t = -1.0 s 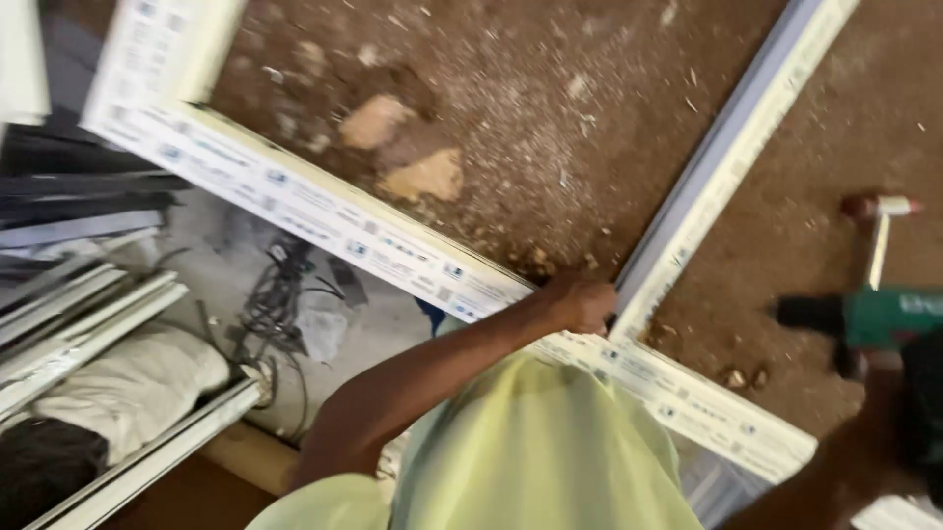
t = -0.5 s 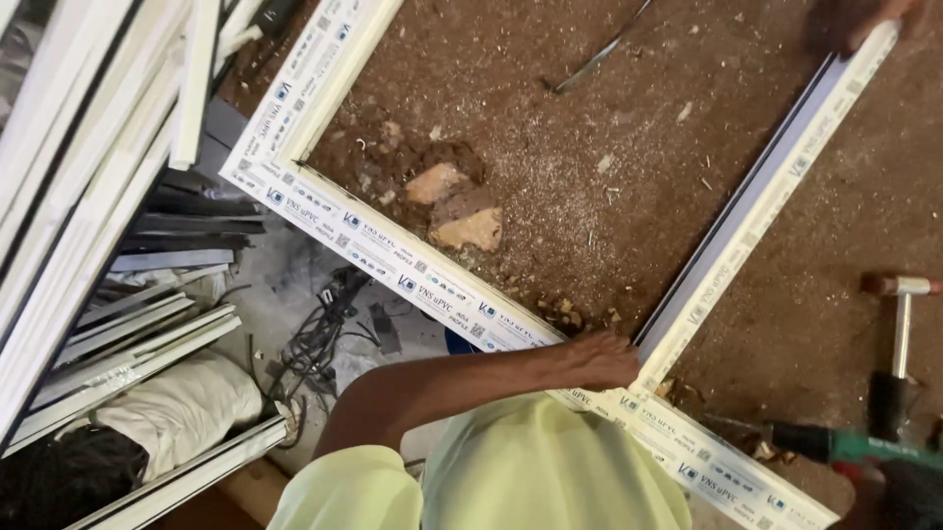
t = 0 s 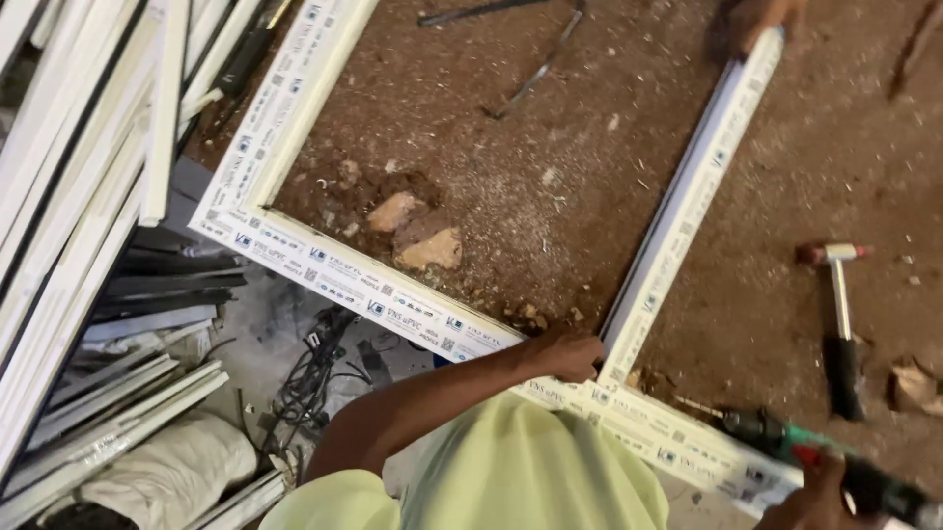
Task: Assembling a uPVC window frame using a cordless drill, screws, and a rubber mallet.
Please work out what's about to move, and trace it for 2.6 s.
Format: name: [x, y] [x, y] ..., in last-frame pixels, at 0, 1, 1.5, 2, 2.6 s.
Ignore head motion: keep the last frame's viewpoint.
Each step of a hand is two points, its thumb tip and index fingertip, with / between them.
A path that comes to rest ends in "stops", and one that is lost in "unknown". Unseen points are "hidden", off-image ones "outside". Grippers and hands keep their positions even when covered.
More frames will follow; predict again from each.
left hand: [581, 372]/[588, 369] [575, 375]/[580, 374] [585, 377]/[579, 366] [573, 377]/[573, 373] [564, 378]/[562, 372]

